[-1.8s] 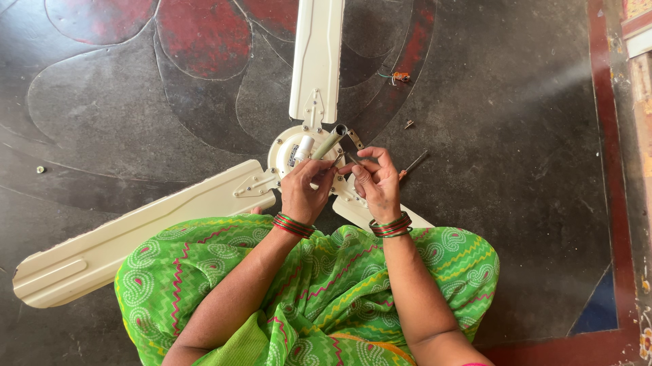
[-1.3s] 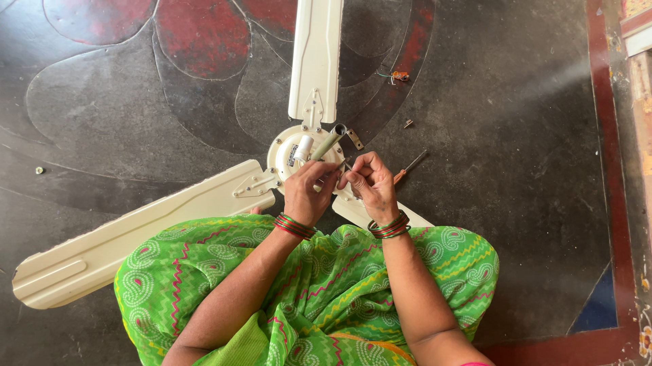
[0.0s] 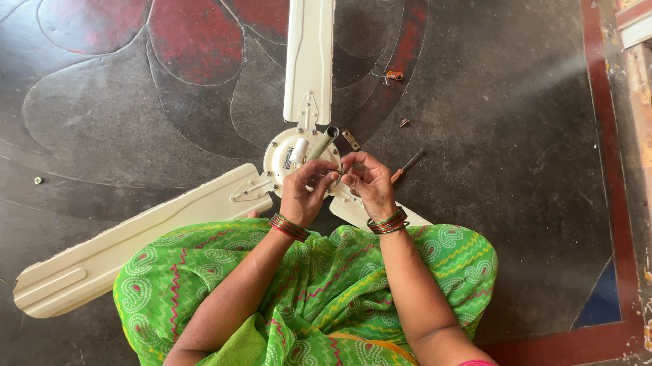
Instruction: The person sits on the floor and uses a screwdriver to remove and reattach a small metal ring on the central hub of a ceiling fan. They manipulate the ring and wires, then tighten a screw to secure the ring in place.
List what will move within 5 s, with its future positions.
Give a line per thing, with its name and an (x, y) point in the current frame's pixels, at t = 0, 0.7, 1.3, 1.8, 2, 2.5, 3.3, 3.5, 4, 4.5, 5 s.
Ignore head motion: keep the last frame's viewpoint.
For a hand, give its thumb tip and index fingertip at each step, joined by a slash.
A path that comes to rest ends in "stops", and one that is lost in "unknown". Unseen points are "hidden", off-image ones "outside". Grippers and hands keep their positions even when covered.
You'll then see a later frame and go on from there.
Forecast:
dark metal bracket plate: (343, 173) (348, 159) (349, 163) (352, 177) (352, 178) (356, 162) (333, 171) (329, 174) (327, 177) (325, 169) (321, 169)
long metal bolt: (339, 171) (332, 161) (335, 168) (346, 178) (347, 180) (344, 155) (334, 158) (331, 161) (324, 164) stops
left hand: (336, 174)/(334, 168) (324, 163)/(329, 157) (337, 170)/(340, 163) (341, 173)/(347, 167) (338, 174)/(345, 167) (306, 151)/(285, 125) (310, 156)/(315, 140) (313, 160)/(318, 145) (312, 165)/(316, 151) (313, 168)/(316, 150) (319, 171)/(316, 151)
right hand: (343, 177)/(344, 162) (333, 168)/(333, 152) (340, 174)/(341, 158) (355, 182)/(355, 170) (358, 181)/(356, 170) (360, 167)/(361, 161) (348, 168)/(344, 162) (345, 171)/(340, 166) (341, 175)/(335, 171) (336, 164)/(328, 160) (336, 163)/(332, 158)

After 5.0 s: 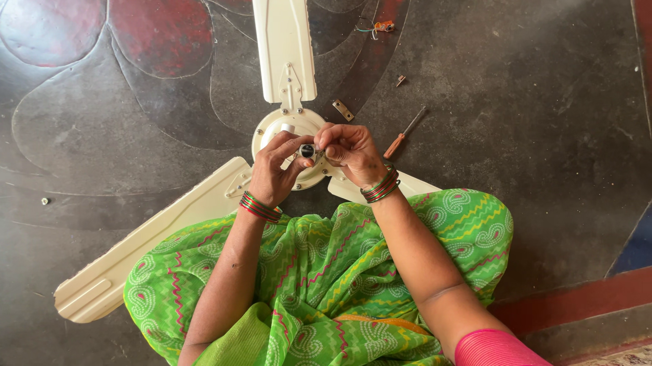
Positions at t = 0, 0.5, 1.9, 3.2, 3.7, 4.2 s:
metal bracket plate: (343, 110) (343, 110) (343, 110) (343, 110) (345, 119) (355, 130)
dark metal bracket plate: (321, 158) (319, 157) (314, 148) (316, 141) stops
long metal bolt: (317, 151) (314, 152) (300, 144) (304, 135) stops
left hand: (314, 161)/(309, 140) (311, 160)/(308, 139) (302, 148)/(306, 127) (291, 140)/(286, 117) (275, 137)/(270, 118) (271, 138)/(266, 120)
right hand: (330, 150)/(325, 146) (325, 155)/(325, 152) (317, 143)/(313, 141) (374, 111)/(372, 101) (354, 143)/(348, 123) (358, 140)/(366, 129)

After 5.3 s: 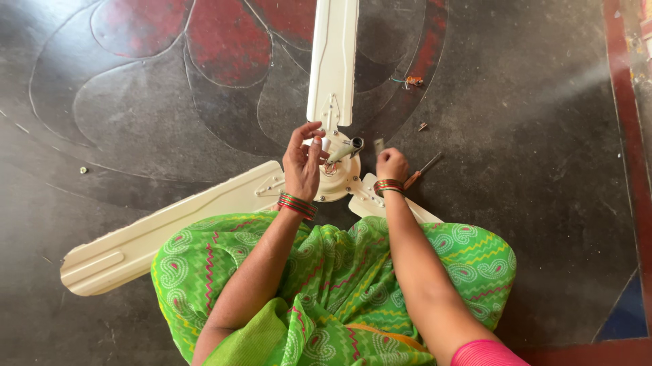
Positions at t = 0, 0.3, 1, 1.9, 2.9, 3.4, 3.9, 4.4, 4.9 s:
metal bracket plate: (380, 147) (399, 123) (368, 159) (330, 133) (331, 135) (334, 133) (336, 133) (334, 131) (338, 135)
left hand: (319, 139)/(319, 126) (329, 143)/(332, 134) (367, 169)/(364, 150) (332, 140)/(336, 133) (327, 140)/(330, 123) (334, 140)/(336, 122) stops
right hand: (384, 150)/(382, 151) (405, 134)/(398, 133) (371, 169)/(364, 167) (351, 177)/(367, 132) (341, 178)/(359, 132) stops

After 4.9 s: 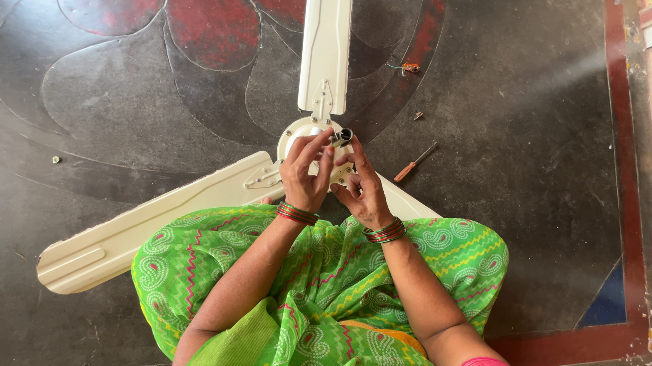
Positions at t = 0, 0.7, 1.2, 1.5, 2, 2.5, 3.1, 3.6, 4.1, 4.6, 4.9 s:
small metal nut: hidden hidden hidden hidden hidden (366, 168) (356, 170) (347, 171) (320, 147) (332, 144) (334, 143)
left hand: (328, 148)/(329, 128) (330, 145)/(335, 125) (330, 142)/(332, 121) (321, 140)/(322, 123) (314, 146)/(316, 124) (353, 174)/(351, 167) (358, 180)/(360, 174) (344, 165)/(345, 168) (320, 145)/(323, 143) (332, 147)/(332, 133) (334, 147)/(331, 134)
right hand: (330, 185)/(355, 136) (330, 185)/(353, 135) (332, 183)/(354, 134) (348, 172)/(364, 138) (357, 163)/(356, 150) (416, 148)/(381, 125) (416, 159)/(379, 125) (379, 171)/(355, 136) (369, 173)/(354, 134) (368, 177)/(355, 134) (365, 179)/(357, 133)

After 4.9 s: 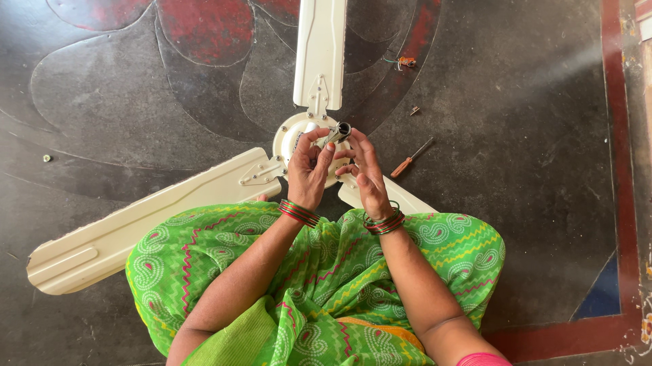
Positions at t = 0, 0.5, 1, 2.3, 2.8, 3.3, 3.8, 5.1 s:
small metal nut: (331, 141) (320, 139) (297, 142) (304, 134) (311, 140) (304, 142) (312, 143) (336, 142)
left hand: (331, 145)/(328, 132) (318, 145)/(319, 138) (295, 146)/(292, 135) (300, 135)/(305, 132) (312, 144)/(308, 136) (303, 145)/(300, 137) (308, 145)/(306, 138) (331, 140)/(334, 140)
right hand: (362, 177)/(354, 130) (359, 176)/(355, 131) (362, 153)/(356, 145) (333, 184)/(350, 153) (323, 203)/(346, 159) stops

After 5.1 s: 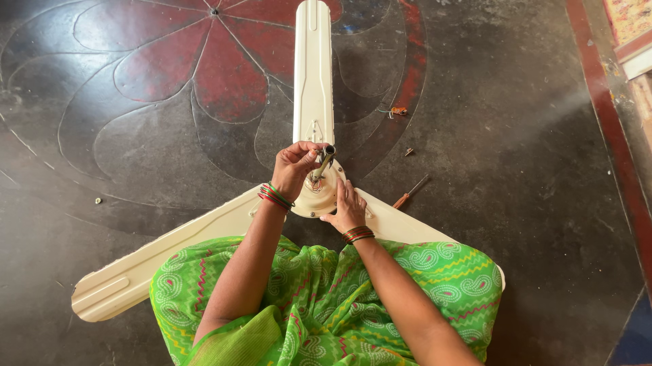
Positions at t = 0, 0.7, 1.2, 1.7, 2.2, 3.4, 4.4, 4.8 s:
left hand: (314, 151)/(317, 150) (313, 149)/(317, 146) (316, 147)/(317, 146) (314, 147)/(316, 141) (315, 149)/(319, 143) (315, 150)/(317, 143) (297, 150)/(298, 144) (293, 190)/(298, 183)
right hand: (322, 218)/(340, 179) (315, 189)/(324, 155) (312, 192)/(324, 153) (311, 192)/(325, 153) (311, 193)/(323, 153) (307, 197)/(338, 150) (330, 177)/(329, 172) (320, 194)/(313, 184)

